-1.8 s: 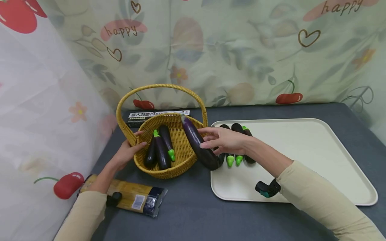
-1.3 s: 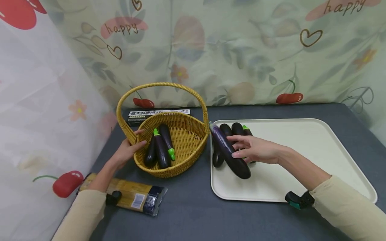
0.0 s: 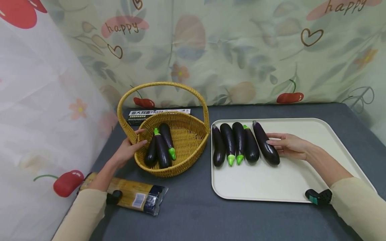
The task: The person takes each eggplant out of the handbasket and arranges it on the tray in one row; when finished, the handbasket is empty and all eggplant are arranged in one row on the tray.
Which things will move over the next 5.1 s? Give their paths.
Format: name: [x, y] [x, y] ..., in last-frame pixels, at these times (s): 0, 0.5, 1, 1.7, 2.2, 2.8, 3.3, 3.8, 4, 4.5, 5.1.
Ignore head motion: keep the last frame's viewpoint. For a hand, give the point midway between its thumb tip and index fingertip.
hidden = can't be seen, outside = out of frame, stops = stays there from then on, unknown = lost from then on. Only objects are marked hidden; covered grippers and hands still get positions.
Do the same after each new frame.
right hand: [264, 138] [262, 138] [261, 137] [264, 122] [237, 126] [202, 136] [181, 139] [172, 138] [169, 141] [165, 145] [161, 148]

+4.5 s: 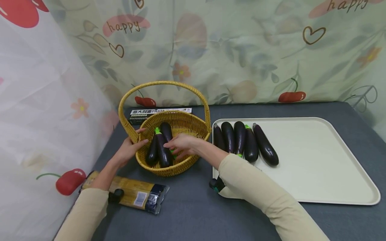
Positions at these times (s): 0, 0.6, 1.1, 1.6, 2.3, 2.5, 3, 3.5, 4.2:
purple eggplant with green stem: [163, 148] [158, 148] [160, 146] [170, 137] [189, 135] [195, 136] [219, 147] [252, 142] [278, 138]
right hand: [166, 144] [163, 147] [163, 145] [172, 134] [190, 131] [196, 133] [220, 143] [253, 138] [277, 134]

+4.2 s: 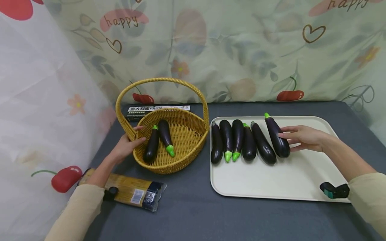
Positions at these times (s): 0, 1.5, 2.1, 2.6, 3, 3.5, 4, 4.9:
right hand: [275, 133] [278, 127] [265, 124] [230, 132] [201, 134] [180, 132] [173, 131] [169, 136]

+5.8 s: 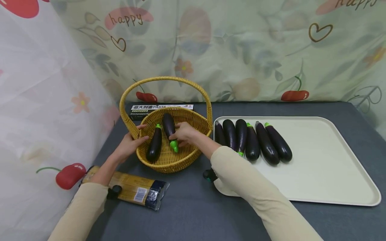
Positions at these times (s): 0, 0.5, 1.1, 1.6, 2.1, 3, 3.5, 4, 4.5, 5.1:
purple eggplant with large green cap: [171, 131] [171, 124] [180, 126] [197, 131] [221, 143] [289, 126] [295, 135] [293, 140] stops
right hand: [173, 131] [175, 126] [185, 129] [201, 134] [225, 146] [288, 130] [294, 136] [289, 139] [291, 134] [286, 120]

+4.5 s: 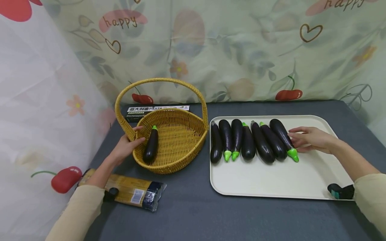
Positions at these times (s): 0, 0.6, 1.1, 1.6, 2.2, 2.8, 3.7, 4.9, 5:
dark eggplant with small green stem: [151, 145] [151, 145] [151, 145] [151, 145] [151, 145] [151, 145] [150, 145] [163, 139] [166, 137]
right hand: [286, 132] [281, 119] [249, 131] [219, 135] [181, 134] [164, 134] [155, 137] [163, 133] [166, 130]

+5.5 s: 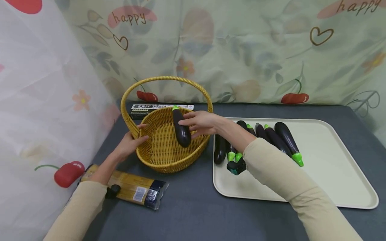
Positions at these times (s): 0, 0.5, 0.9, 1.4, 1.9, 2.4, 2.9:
dark eggplant with small green stem: [182, 127] [198, 132] [214, 138] [247, 150] [286, 143] [307, 139] [304, 143]
right hand: [182, 119] [197, 123] [212, 129] [244, 139] [283, 135] [303, 132] [299, 136]

